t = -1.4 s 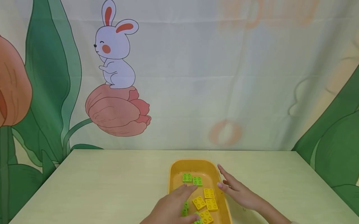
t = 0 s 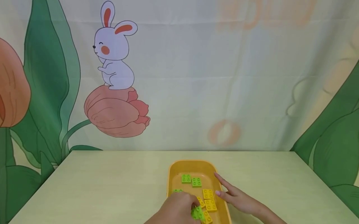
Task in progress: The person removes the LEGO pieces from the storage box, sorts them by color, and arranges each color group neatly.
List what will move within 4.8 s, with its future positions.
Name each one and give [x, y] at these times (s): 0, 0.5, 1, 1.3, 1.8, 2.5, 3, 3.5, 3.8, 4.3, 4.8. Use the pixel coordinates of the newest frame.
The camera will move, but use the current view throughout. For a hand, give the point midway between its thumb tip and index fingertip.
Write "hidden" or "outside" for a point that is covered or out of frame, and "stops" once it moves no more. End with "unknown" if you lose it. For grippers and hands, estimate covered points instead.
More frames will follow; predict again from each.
green square LEGO brick: [197, 213] [167, 190] [147, 183] [146, 184] stops
left hand: [201, 209] [170, 185] [151, 177] [149, 177] [148, 176] [147, 177] [149, 173] [164, 185] [177, 195] [188, 206] [188, 213]

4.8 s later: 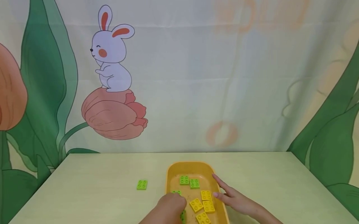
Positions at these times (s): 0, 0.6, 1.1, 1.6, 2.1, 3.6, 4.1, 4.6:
green square LEGO brick: [183, 217] [183, 218] [177, 195] [153, 178] [154, 180] [158, 184] stops
left hand: [186, 215] [188, 215] [180, 190] [158, 174] [158, 175] stops

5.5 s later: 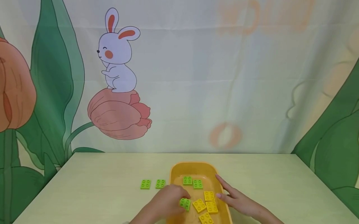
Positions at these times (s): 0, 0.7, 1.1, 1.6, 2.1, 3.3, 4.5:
green square LEGO brick: [185, 204] [187, 205] [187, 205] [183, 193] [157, 181] [132, 183] [133, 183]
left hand: [188, 198] [185, 198] [184, 199] [185, 189] [161, 178] [137, 179] [137, 176]

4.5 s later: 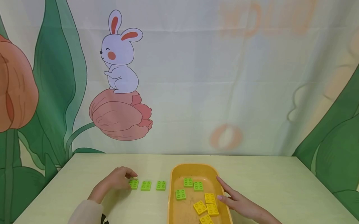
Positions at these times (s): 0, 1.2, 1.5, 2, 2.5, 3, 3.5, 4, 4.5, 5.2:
green square LEGO brick: [181, 194] [181, 194] [181, 194] [183, 194] [185, 193] [187, 193] [174, 183] [141, 178] [121, 180] [120, 183]
left hand: [138, 177] [182, 182] [186, 184] [186, 189] [185, 189] [188, 188] [177, 179] [147, 173] [128, 175] [126, 178]

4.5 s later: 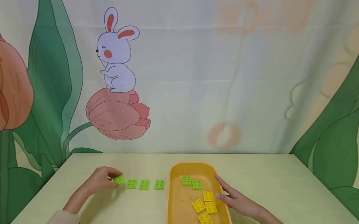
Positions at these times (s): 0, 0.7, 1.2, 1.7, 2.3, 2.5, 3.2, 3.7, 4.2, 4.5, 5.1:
green square LEGO brick: [197, 184] [197, 184] [197, 184] [197, 184] [197, 184] [197, 184] [197, 184] [197, 184] [197, 185] [198, 185] [183, 179]
left hand: [126, 175] [124, 178] [123, 177] [122, 176] [142, 168] [156, 169] [193, 174] [197, 179] [196, 181] [198, 180] [183, 175]

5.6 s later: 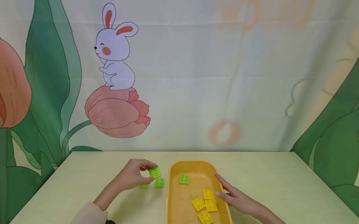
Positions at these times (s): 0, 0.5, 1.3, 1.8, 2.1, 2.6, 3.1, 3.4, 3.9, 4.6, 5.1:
green square LEGO brick: [155, 172] [124, 174] [104, 181] stops
left hand: [158, 169] [130, 170] [111, 176] [111, 176] [111, 176] [110, 177] [114, 171] [128, 168] [163, 170] [188, 171] [187, 173]

